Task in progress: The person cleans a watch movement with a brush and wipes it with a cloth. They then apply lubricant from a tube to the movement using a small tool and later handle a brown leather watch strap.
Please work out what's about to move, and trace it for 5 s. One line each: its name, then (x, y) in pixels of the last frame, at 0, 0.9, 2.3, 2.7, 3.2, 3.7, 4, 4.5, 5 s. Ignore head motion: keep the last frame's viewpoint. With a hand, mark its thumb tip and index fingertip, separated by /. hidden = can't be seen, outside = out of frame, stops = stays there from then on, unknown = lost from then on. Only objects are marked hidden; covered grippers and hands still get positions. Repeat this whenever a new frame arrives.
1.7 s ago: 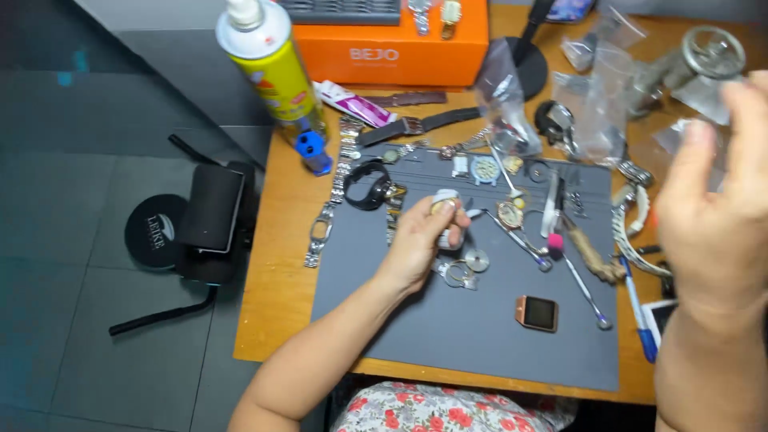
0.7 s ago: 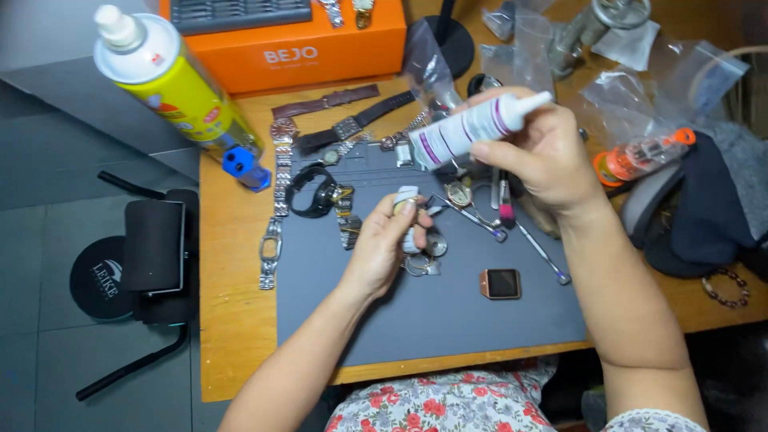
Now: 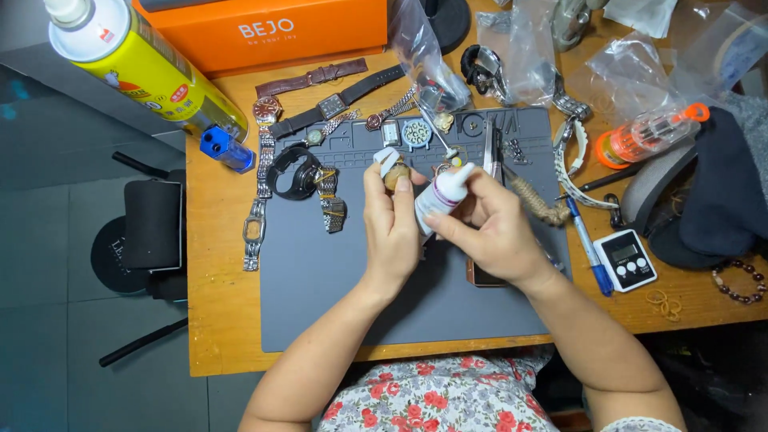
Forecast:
gold-faced watch with white strap: (395, 175) (401, 176) (403, 175) (404, 175) (403, 174) (402, 175) (402, 177) (403, 178) (423, 187)
white and purple tube: (437, 204) (442, 216) (441, 218) (444, 217) (442, 215) (439, 217) (439, 218) (439, 218) (402, 231)
small white tube cap: (464, 173) hidden (474, 201) (467, 197) (474, 190) (480, 189) (486, 185) (489, 184) (521, 169)
left hand: (403, 182)/(406, 165) (410, 190)/(410, 169) (411, 190)/(413, 169) (412, 190)/(413, 170) (410, 188)/(411, 167) (408, 186)/(411, 168) (408, 187)/(412, 170) (407, 189)/(412, 169) (417, 191)/(434, 181)
right hand: (429, 223)/(435, 182) (470, 192)/(478, 210) (446, 229)/(457, 204) (476, 190)/(482, 213) (474, 197)/(475, 203) (480, 198)/(479, 196) (490, 194)/(487, 188) (489, 192)/(490, 188) (531, 183)/(530, 168)

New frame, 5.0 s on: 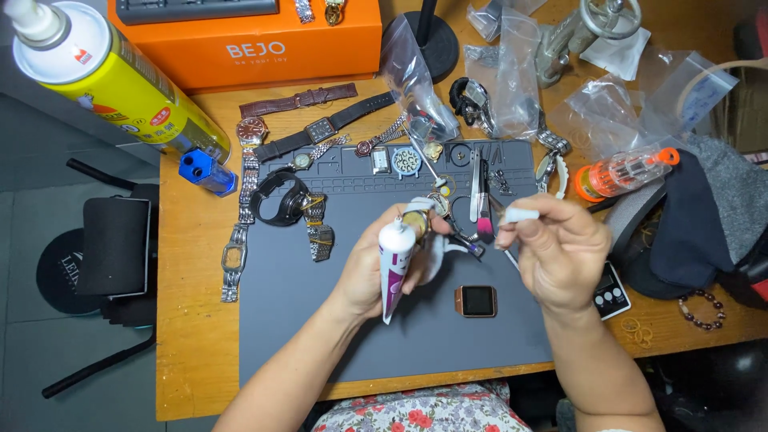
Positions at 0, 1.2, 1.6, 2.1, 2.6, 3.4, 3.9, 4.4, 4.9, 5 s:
gold-faced watch with white strap: (415, 222) (426, 236) stops
white and purple tube: (394, 266) (407, 286) stops
small white tube cap: (520, 216) (448, 248) (446, 246) (443, 250) (440, 253) stops
left hand: (410, 226)/(425, 216) (422, 236)/(438, 225) stops
right hand: (521, 222)/(520, 208) (445, 251)/(447, 243) (444, 250)/(446, 241) (444, 255)/(444, 249) (440, 254)/(439, 250) (442, 261)/(442, 258) (446, 260)/(446, 251) (446, 258)/(444, 251) (441, 259)/(441, 254) (440, 259)/(440, 257)

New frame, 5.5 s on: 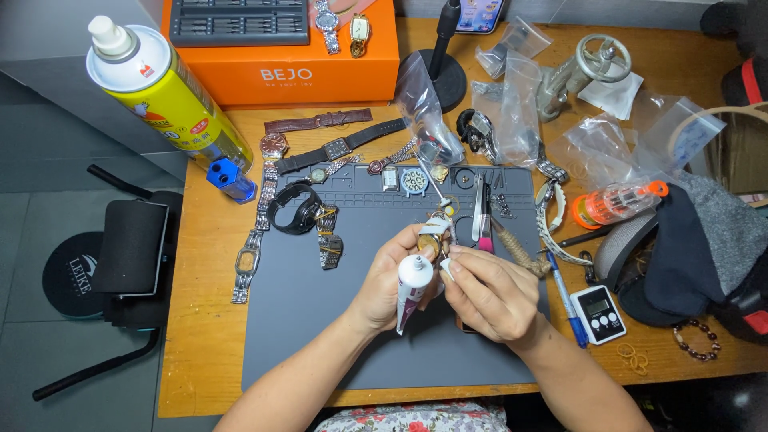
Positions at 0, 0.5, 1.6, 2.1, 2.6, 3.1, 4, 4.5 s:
gold-faced watch with white strap: (428, 244) (425, 238) (404, 215) (424, 235) (429, 241) (429, 239) (431, 242) (432, 246)
white and purple tube: (412, 288) (399, 277) (397, 267) (397, 291) stops
small white tube cap: (446, 268) (489, 236) (411, 301) (462, 243) (448, 245) (447, 243) (453, 236) (456, 236)
left hand: (425, 247)/(440, 238) (420, 241)/(435, 226) (402, 217)/(403, 205) (418, 235)/(424, 225) (425, 243)/(427, 234) (426, 242)/(429, 236) (428, 246)/(433, 239) (429, 250)/(435, 242)
right hand: (445, 273)/(446, 267) (490, 239)/(483, 232) (414, 299)/(404, 292) (463, 243)/(459, 238) (445, 244)/(445, 241) (442, 242)/(445, 240) (449, 234)/(451, 234) (451, 232)/(453, 232)

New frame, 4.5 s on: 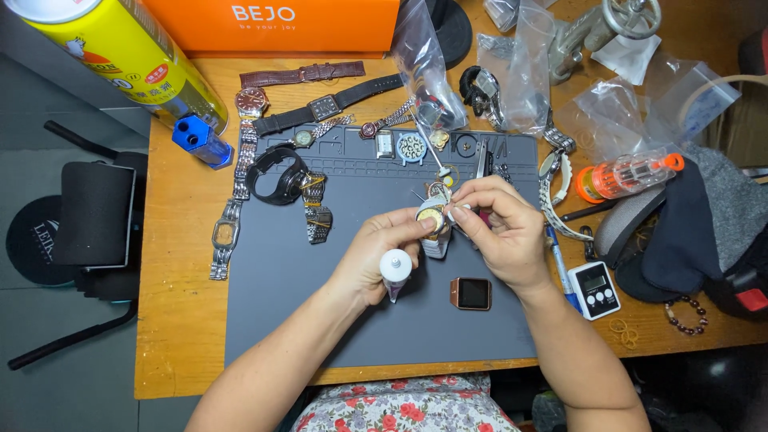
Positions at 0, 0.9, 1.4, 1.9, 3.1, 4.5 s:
gold-faced watch with white strap: (431, 221) (426, 218) (413, 209) (413, 208) (421, 214) (422, 208)
small white tube cap: (460, 211) (478, 200) (434, 220) (431, 218) (445, 211) (395, 273)
left hand: (428, 225)/(433, 216) (425, 220)/(426, 216) (409, 210)/(403, 216) (408, 209)/(403, 214) (417, 213)/(409, 215) (423, 214)/(422, 210)
right hand: (454, 207)/(456, 207) (477, 197)/(474, 194) (432, 217)/(432, 210) (428, 215)/(431, 209) (444, 209)/(444, 204) (430, 259)/(431, 249)

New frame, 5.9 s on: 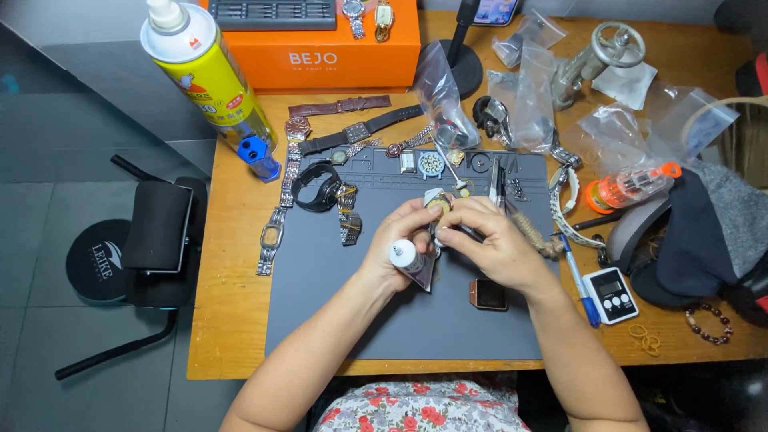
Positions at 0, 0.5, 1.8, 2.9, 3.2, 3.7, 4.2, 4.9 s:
gold-faced watch with white strap: (438, 208) (479, 220) (447, 213) (437, 197) (438, 200) (448, 207) (447, 210) (449, 217)
small white tube cap: hidden (501, 238) (481, 221) (448, 231) (457, 229) (469, 208) (466, 208) (474, 205)
left hand: (434, 209)/(431, 205) (449, 211)/(442, 222) (442, 216)/(442, 212) (438, 200)/(438, 194) (438, 204)/(436, 202) (445, 206)/(432, 216) (445, 213)/(440, 216) (447, 218)/(451, 217)
right hand: (442, 234)/(439, 229) (494, 235)/(499, 239) (477, 220)/(474, 217) (446, 233)/(447, 226) (456, 224)/(457, 222) (471, 202)/(466, 201) (468, 203)/(464, 202) (473, 200)/(471, 200)

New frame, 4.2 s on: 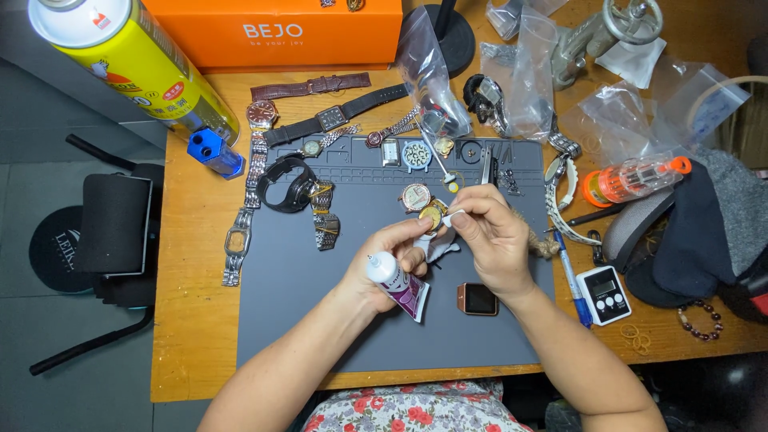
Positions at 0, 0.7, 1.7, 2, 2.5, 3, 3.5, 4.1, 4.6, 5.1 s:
small white tube cap: (452, 218) (461, 215) (470, 215) (473, 217) (469, 217) (463, 223) (455, 228) (486, 211) (435, 262) (364, 283)
left hand: (429, 223)/(422, 225) (430, 228)/(435, 224) (432, 224)/(431, 223) (435, 230)/(435, 225) (436, 231)/(436, 226) (430, 225)/(429, 222) (423, 219)/(421, 218) (428, 223)/(426, 212) (424, 228)/(417, 226) (412, 228)/(419, 222)
right hand: (454, 214)/(450, 211) (460, 209)/(458, 209) (469, 220)/(473, 209) (474, 220)/(474, 211) (469, 219)/(472, 210) (463, 223)/(465, 216) (454, 229)/(455, 221) (494, 210)/(485, 206) (424, 266)/(434, 262) (359, 284)/(373, 291)

